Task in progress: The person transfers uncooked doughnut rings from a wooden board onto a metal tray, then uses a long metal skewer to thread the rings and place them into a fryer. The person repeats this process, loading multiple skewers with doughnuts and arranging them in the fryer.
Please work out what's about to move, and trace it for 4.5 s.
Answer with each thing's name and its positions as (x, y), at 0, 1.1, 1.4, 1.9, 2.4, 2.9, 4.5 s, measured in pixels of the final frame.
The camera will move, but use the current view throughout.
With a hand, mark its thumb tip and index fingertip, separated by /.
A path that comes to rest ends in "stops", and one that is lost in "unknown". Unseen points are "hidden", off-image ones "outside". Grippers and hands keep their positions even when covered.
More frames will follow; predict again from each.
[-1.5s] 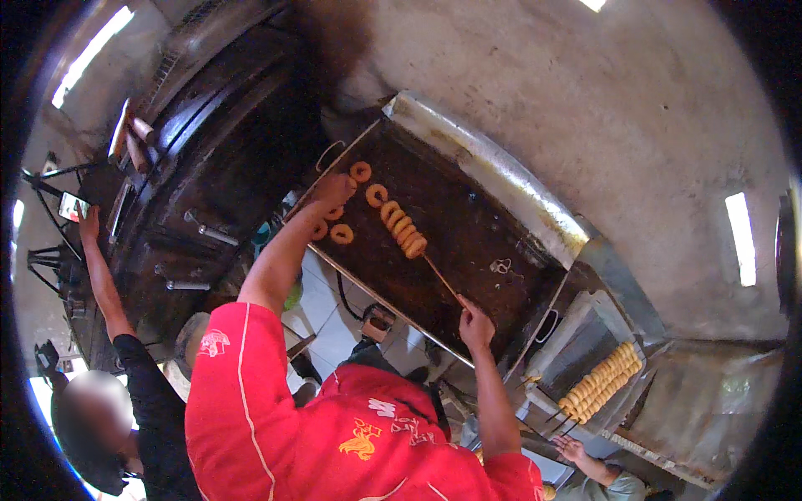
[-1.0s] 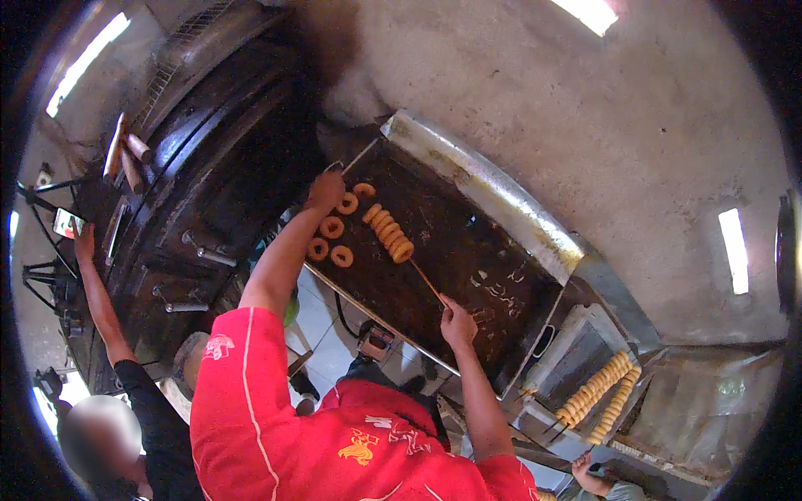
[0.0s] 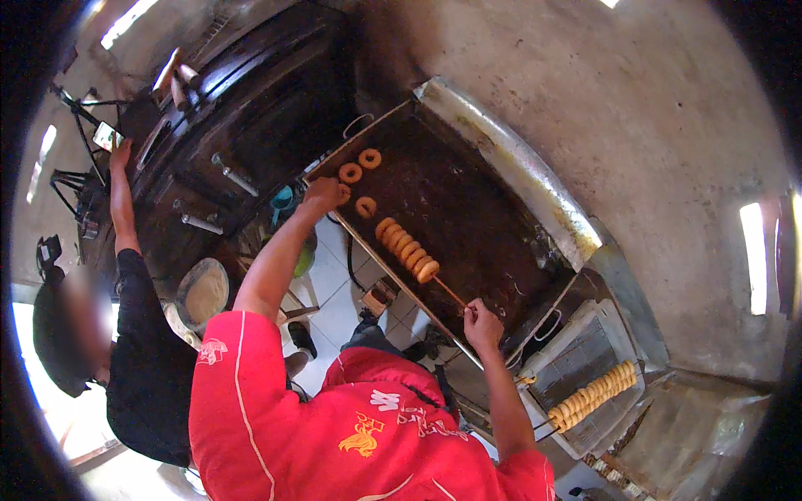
long skewer of fried doughnuts: (411, 253) (391, 228) (397, 205) (402, 191) (473, 189) (513, 239) (594, 406)
thin wooden stick: hidden hidden hidden hidden (400, 170) (363, 239) (311, 337)
left hand: (342, 194)/(339, 191) (330, 171)/(326, 169) (344, 163)/(346, 161) (359, 137)/(356, 136) (373, 187)/(373, 182) (341, 252)/(345, 250) (339, 317)/(343, 322)
right hand: (468, 309)/(472, 308) (448, 289)/(453, 287) (441, 278)/(446, 275) (445, 273)/(448, 270) (482, 272)/(485, 278) (508, 319)/(510, 320) (541, 406)/(548, 407)

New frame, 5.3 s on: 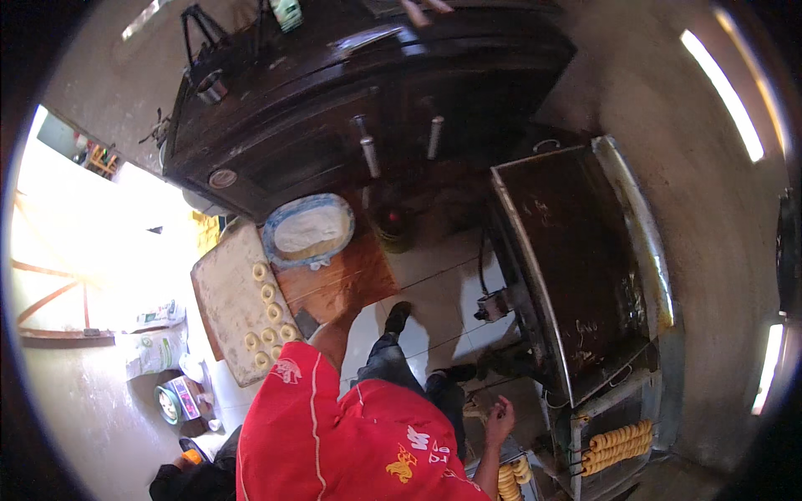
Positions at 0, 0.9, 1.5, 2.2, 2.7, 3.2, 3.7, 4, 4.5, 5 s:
floured wooden board: (241, 301) (241, 301) (241, 315) (330, 372) (442, 306) (467, 283) (480, 283) (483, 284) (482, 276) (480, 263)
raw dough ring: (267, 292) (267, 292) (267, 292) (267, 292) (267, 292) (267, 292) (267, 292) (267, 292) (570, 238) (612, 280)
raw dough ring: (273, 312) (273, 312) (273, 312) (273, 312) (273, 312) (273, 312) (273, 312) (273, 312) (580, 240) (622, 260)
raw dough ring: (287, 332) (287, 332) (287, 332) (287, 332) (287, 332) (287, 332) (601, 233) (644, 261) stops
raw dough ring: hidden (276, 354) (276, 354) (276, 354) (276, 354) (618, 255) (658, 262) stops
raw dough ring: (268, 336) (268, 336) (268, 336) (268, 336) (268, 336) (268, 336) (621, 247) (656, 267) stops
raw dough ring: hidden (262, 360) (262, 360) (262, 360) (262, 360) (642, 276) (677, 270) stops
raw dough ring: (261, 359) (261, 359) (261, 359) (261, 359) (261, 359) (261, 359) (261, 359) (261, 359) (403, 330) (561, 277)
left hand: (362, 290)/(356, 289) (243, 412)/(245, 412) (188, 376)/(189, 373) (239, 351)/(242, 338) (332, 302)/(344, 299) (359, 274)/(361, 273) (373, 291)/(375, 294) (378, 297)/(382, 299) (383, 296)/(387, 301) (381, 283)/(381, 288)
right hand: (498, 405)/(500, 397) (316, 371)/(314, 375) (291, 362)/(294, 361) (453, 414)/(442, 413) (547, 346)/(555, 342) (550, 275)/(558, 255) (543, 270)/(550, 249) (561, 262)/(571, 249) (556, 247)/(564, 234) (562, 285)/(564, 273)

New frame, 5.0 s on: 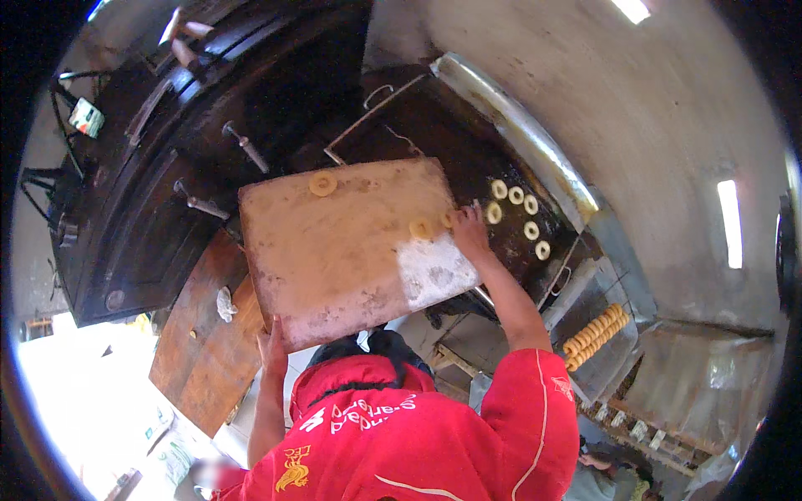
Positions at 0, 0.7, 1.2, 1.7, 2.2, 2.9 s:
floured wooden board: (356, 250) (339, 260) (312, 274) (216, 404) (190, 376) hidden
raw dough ring: (322, 184) (322, 184) (411, 178) (473, 234) hidden hidden
raw dough ring: (449, 219) (516, 227) hidden hidden hidden hidden
left hand: (278, 318)/(284, 319) (266, 329)/(271, 327) (276, 361)/(287, 361) (259, 461)/(258, 449) (244, 388)/(253, 384) (411, 439)/(411, 428)
right hand: (456, 225)/(452, 213) (428, 210)/(430, 198) (402, 190)/(406, 182) (388, 308)/(385, 295) (354, 380)/(357, 370) outside

